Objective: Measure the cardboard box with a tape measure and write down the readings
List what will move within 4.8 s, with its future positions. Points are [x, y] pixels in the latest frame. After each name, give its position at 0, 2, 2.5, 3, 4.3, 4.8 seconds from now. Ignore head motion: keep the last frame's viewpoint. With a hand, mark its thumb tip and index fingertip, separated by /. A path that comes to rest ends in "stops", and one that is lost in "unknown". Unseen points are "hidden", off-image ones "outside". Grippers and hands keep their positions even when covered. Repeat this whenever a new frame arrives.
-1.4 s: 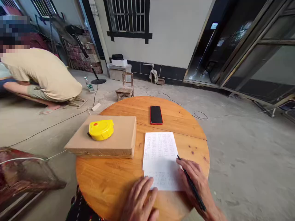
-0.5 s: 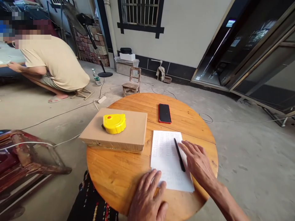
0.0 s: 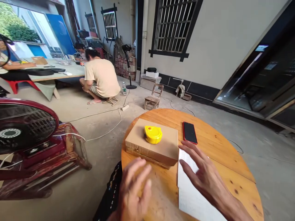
cardboard box: [153, 144] [153, 144] [153, 144] [164, 157] [158, 155] [163, 153]

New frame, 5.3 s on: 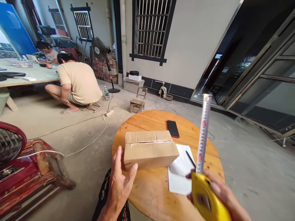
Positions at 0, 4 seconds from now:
black pen: [191, 160] outside
yellow tape measure: [208, 200] [140, 132]
right hand: [204, 179]/[188, 175] outside

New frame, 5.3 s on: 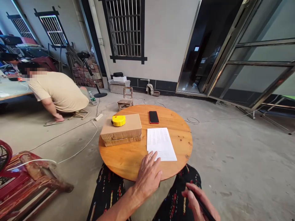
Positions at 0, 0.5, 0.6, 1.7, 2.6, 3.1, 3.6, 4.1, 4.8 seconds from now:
black pen: [199, 201] [178, 154] [177, 154] [168, 143] [164, 144] [165, 145] [166, 144] stops
left hand: [158, 171]/[162, 159] [163, 165]/[165, 154] [161, 165]/[164, 155] [154, 155]/[159, 150] stops
right hand: [189, 190]/[186, 185] [174, 152]/[173, 147] [173, 153]/[172, 148] [160, 140]/[158, 143] [157, 142]/[155, 144] [157, 142]/[156, 145] [158, 141]/[156, 143] stops

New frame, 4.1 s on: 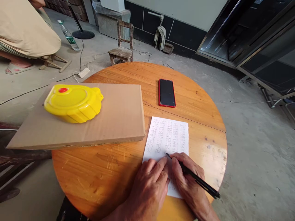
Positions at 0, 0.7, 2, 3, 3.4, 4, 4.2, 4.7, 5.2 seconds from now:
black pen: [193, 176] [199, 176] [195, 174] [197, 174] [202, 176] [198, 173] [197, 172] [198, 173] [208, 177]
right hand: [174, 159]/[169, 162] [179, 159]/[173, 160] [176, 159]/[171, 162] [178, 159]/[173, 162] [181, 158]/[175, 161] [178, 158]/[174, 161] [178, 157]/[173, 162] [179, 159]/[174, 163] [189, 156]/[187, 151]

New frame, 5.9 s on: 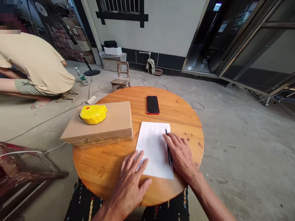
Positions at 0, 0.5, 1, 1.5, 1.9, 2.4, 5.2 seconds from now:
left hand: [144, 175]/[148, 161] [147, 174]/[151, 162] [153, 173]/[153, 159] [138, 179]/[139, 164] [135, 180]/[135, 164] [135, 180]/[137, 162] unknown
right hand: [171, 145]/[163, 137] [179, 164]/[174, 155] [178, 159]/[174, 152] [179, 163]/[172, 156] [181, 166]/[173, 157] [185, 166]/[175, 157] unknown

